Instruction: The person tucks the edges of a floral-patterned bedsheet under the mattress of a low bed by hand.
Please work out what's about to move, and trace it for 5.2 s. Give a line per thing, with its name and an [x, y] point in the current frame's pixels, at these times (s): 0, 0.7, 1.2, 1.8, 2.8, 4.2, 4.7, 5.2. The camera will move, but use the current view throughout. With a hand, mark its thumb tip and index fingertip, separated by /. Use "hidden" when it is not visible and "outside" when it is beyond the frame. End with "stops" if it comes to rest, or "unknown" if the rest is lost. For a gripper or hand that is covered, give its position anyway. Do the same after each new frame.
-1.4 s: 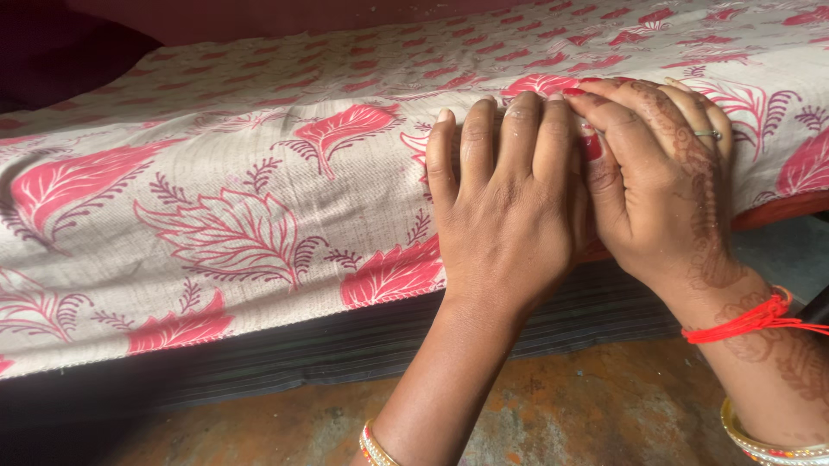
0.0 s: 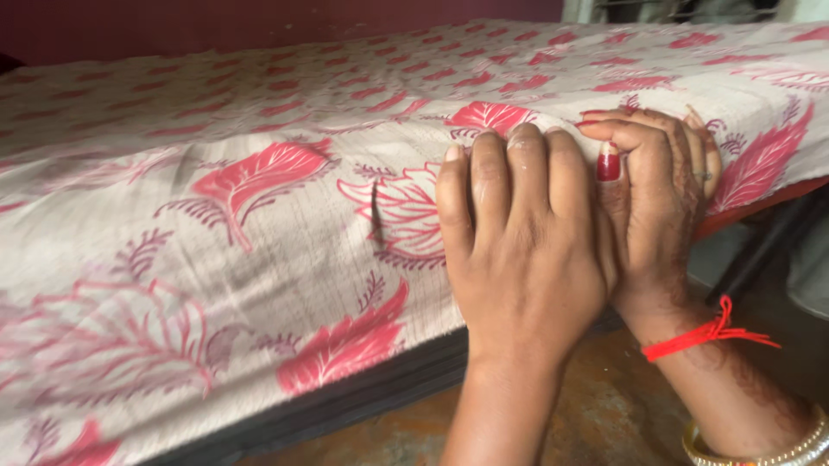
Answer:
cream bedsheet with pink leaf print: [363, 194] [409, 188] [674, 96] [529, 139] [604, 113] [589, 125] [597, 127] [577, 131]
left hand: [588, 183]/[548, 134] [644, 176]/[624, 138] [708, 160]/[694, 129] [662, 137]/[650, 128] [774, 111]/[737, 112] [825, 122]/[796, 80] outside/[806, 76] outside/[790, 93]
right hand: [597, 149]/[593, 134] [648, 98]/[663, 113] [718, 108]/[730, 123] [684, 142]/[689, 123] [728, 143]/[744, 98] [798, 97]/[789, 90] [809, 91]/[799, 85] [821, 92]/[802, 84]

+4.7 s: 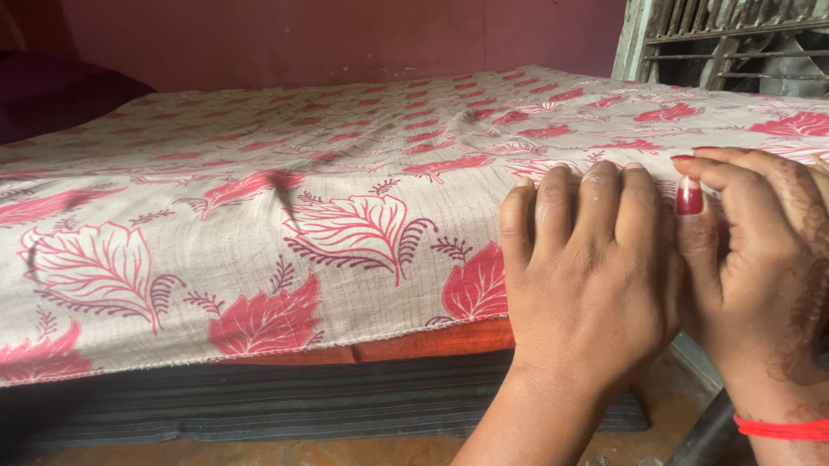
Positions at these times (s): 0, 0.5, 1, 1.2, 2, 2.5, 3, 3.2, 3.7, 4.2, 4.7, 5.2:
cream bedsheet with pink leaf print: [389, 201] [369, 201] [308, 204] [277, 202] [233, 211] [289, 214] [267, 214] [253, 209] [283, 198] [284, 201] [273, 191] [259, 202]
left hand: [668, 223]/[628, 173] [664, 234]/[610, 192] [530, 253]/[501, 212] [505, 252]/[489, 207] [433, 254]/[423, 224] [507, 262]/[492, 204] [501, 258]/[489, 211] [468, 256]/[456, 217] [499, 252]/[470, 212] [542, 266]/[512, 195] [473, 242]/[440, 194] [473, 240]/[443, 205]
right hand: [683, 190]/[692, 179] [700, 193]/[698, 178] [564, 196]/[558, 187] [530, 206]/[523, 193] [448, 229]/[441, 210] [527, 224]/[517, 195] [535, 225]/[515, 196] [498, 225]/[477, 193] [519, 219]/[515, 197] [570, 210]/[555, 184] [571, 174]/[533, 185] unknown

